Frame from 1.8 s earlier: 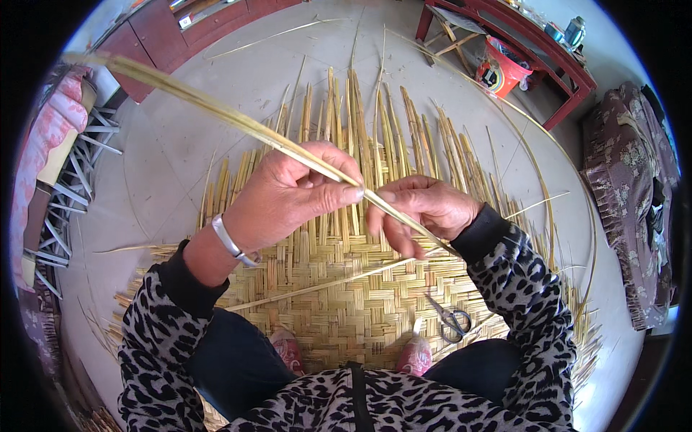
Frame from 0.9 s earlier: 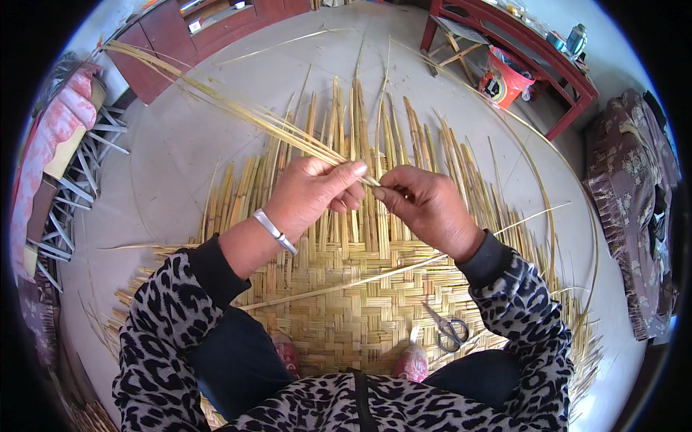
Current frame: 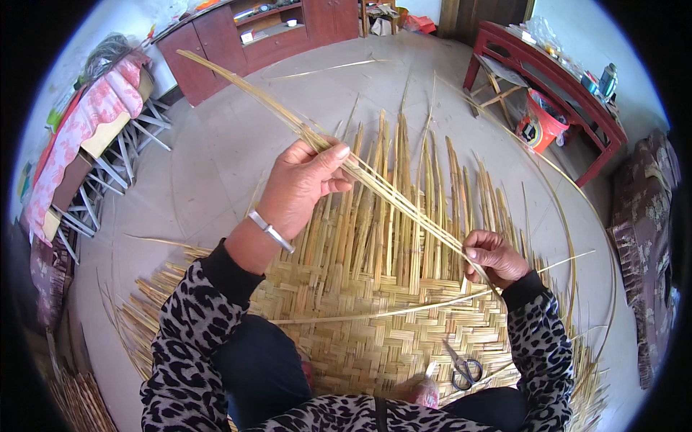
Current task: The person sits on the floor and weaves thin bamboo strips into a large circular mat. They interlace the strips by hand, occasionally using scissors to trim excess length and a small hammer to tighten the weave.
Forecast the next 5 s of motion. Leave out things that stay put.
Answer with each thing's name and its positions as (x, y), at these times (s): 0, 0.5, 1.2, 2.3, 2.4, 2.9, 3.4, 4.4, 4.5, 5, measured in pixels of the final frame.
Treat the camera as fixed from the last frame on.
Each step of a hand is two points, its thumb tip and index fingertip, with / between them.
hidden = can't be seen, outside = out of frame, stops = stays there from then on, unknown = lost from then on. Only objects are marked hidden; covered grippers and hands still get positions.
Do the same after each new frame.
long split bamboo strip: (362, 173) (374, 189) (376, 196) (370, 206) (366, 208) (363, 200) (365, 202) (431, 265) (433, 267) (451, 292)
left hand: (339, 149)/(345, 148) (335, 152)/(332, 158) (368, 177)/(369, 187) (345, 179)/(345, 182) (341, 180)/(340, 184) (334, 174)/(331, 179) (334, 177)/(333, 181) (423, 266)/(414, 272) (427, 268)/(416, 275) (440, 296)/(429, 304)
right hand: (466, 250)/(465, 253) (460, 248)/(461, 249) (441, 251)/(447, 251) (446, 270)/(447, 268) (448, 267)/(448, 264) (449, 256)/(448, 254) (445, 254)/(451, 254) (447, 286)/(448, 284) (446, 288)/(441, 291) (464, 285)/(460, 284)

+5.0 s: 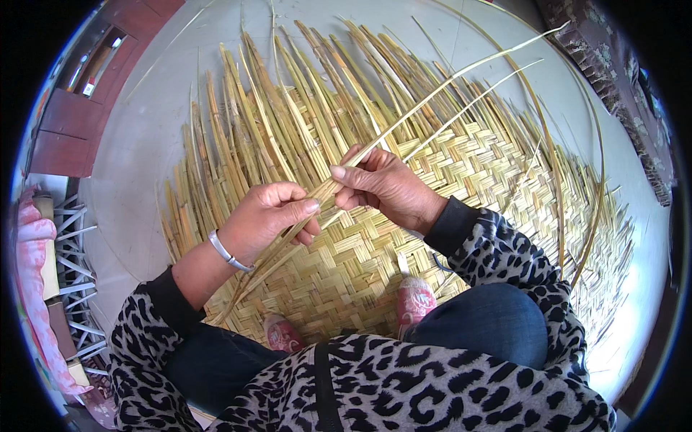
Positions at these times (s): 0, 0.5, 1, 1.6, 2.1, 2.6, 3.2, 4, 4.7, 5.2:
long split bamboo strip: (330, 187) (333, 182) (339, 170) (349, 168) (363, 177) (375, 169) (402, 149) (414, 151) (434, 160) (375, 178)
left hand: (315, 202)/(313, 215) (300, 177)/(323, 215) (312, 187)/(309, 204) (319, 204)/(310, 204) (333, 226)/(323, 226) (337, 232)/(325, 233) (335, 231)/(324, 232) (326, 227)/(315, 229) (310, 232)/(300, 233) (331, 202)/(330, 221)
right hand: (341, 169)/(337, 169) (336, 174)/(333, 172) (329, 178)/(321, 180) (346, 176)/(336, 182) (373, 164)/(358, 175) (399, 143)/(382, 151) (441, 111)/(427, 112) (477, 101)/(467, 99) (535, 102)/(528, 100) (379, 205)/(360, 186)

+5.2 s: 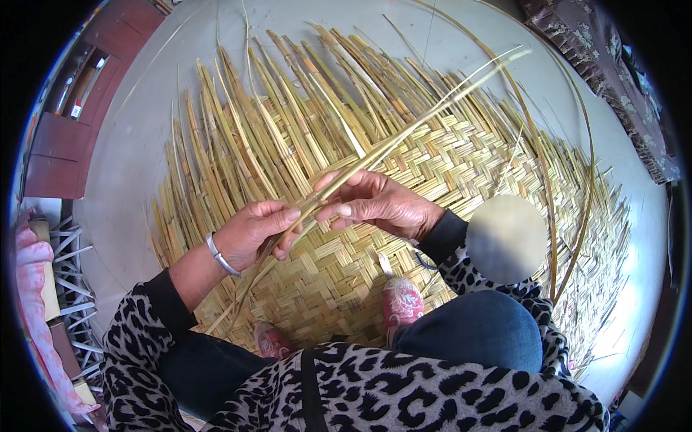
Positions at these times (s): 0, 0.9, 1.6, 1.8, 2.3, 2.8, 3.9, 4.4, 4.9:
long split bamboo strip: (337, 181) (338, 195) (341, 212) (341, 218) (345, 224) (343, 214) (309, 197) (277, 229) (284, 205)
left hand: (296, 209)/(298, 228) (318, 223)/(314, 232) (327, 238)/(317, 242) (326, 244)/(317, 255) (320, 246)/(312, 259) (282, 262)/(271, 268) (237, 264)/(230, 261) (251, 253)/(246, 248) (235, 236)/(229, 228)
right hand: (342, 208)/(323, 190) (340, 189)/(337, 199) (344, 198)/(345, 208) (342, 205)/(343, 215) (352, 206)/(350, 210) (386, 177)/(385, 179) (441, 110)/(450, 125) (299, 215)/(306, 210) (313, 179)/(318, 174)

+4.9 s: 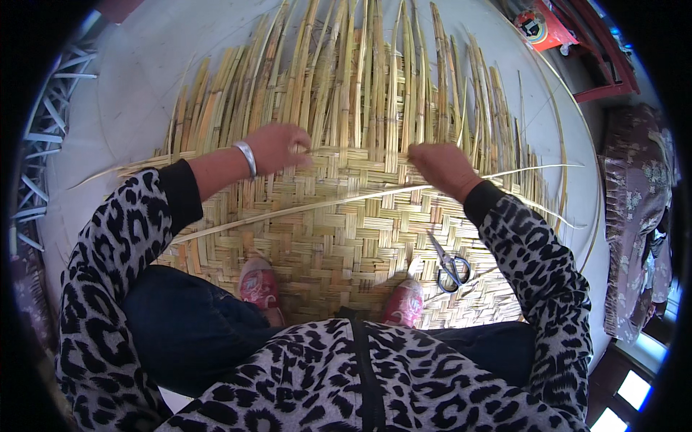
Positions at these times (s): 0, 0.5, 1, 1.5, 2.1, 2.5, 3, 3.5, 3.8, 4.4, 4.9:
long split bamboo strip: (368, 159) (515, 163) (407, 148) (393, 144) (402, 132) (405, 135) (403, 134) (401, 138) (405, 137) (404, 141) (404, 144)
left hand: (306, 155)/(301, 142) (283, 131)/(285, 134) (282, 97)/(286, 112) (311, 106)/(289, 113) (323, 103)/(309, 114) (327, 110)/(313, 119) (324, 114)/(324, 117) (334, 117)/(320, 116) (326, 101)/(329, 108) (326, 62)/(341, 81) (322, 84)/(322, 100)
right hand: (415, 159)/(418, 157) (522, 131)/(521, 131) (403, 123)/(403, 126) (385, 115)/(392, 121) (393, 98)/(391, 106) (385, 99)/(378, 107) (378, 99)/(375, 108) (381, 106)/(379, 112) (392, 109)/(382, 110) (392, 112)/(383, 116) (393, 114)/(376, 118)

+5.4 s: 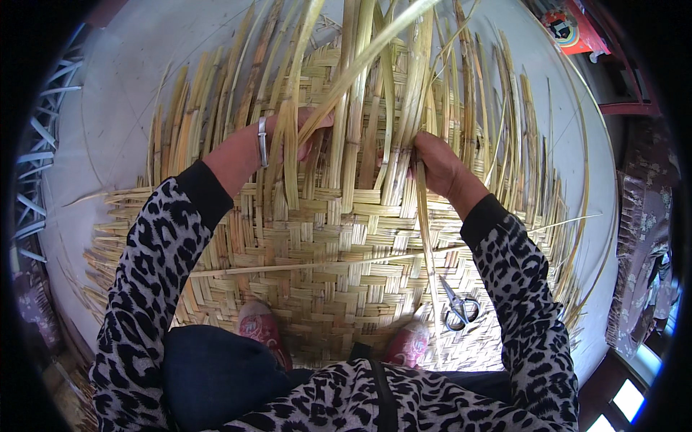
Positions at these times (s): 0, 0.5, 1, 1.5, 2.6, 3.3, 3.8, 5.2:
long split bamboo strip: (421, 175) (420, 177) (419, 178) (420, 179) (413, 174) (417, 160) (371, 119) (318, 172)
left hand: (337, 111)/(337, 121) (333, 125)/(325, 127) (332, 118)/(327, 134) (320, 122)/(315, 134) (360, 120)/(356, 132) (370, 107)/(379, 104) (276, 64)/(299, 63) (258, 168)/(254, 175)
right hand: (409, 138)/(386, 143) (409, 134)/(387, 143) (409, 134)/(388, 140) (411, 134)/(391, 141) (398, 112)/(375, 122) (390, 133)/(373, 137) (394, 139)/(385, 135) (412, 177)/(425, 180)

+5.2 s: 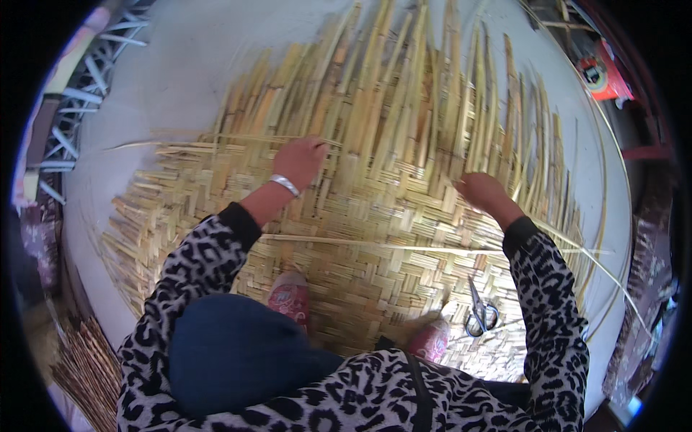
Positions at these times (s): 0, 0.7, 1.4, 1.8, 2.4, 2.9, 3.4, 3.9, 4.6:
long split bamboo strip: (384, 160) (382, 166) (407, 169) (408, 173) (404, 169) stops
left hand: (327, 148)/(320, 154) (337, 141)/(322, 138) (334, 147)/(316, 144) (330, 161)/(312, 160) (387, 140)/(374, 132) (391, 139)/(377, 135) (398, 146)/(383, 141) (395, 147)/(383, 143) (368, 139)/(367, 138)
right hand: (456, 185)/(466, 191) (461, 181)/(472, 187) (467, 176)/(475, 181) (459, 187)/(468, 191) (417, 152)/(422, 143) (406, 148)/(417, 149) (408, 147)/(418, 144) (398, 134)/(409, 129) (391, 140)/(399, 136)

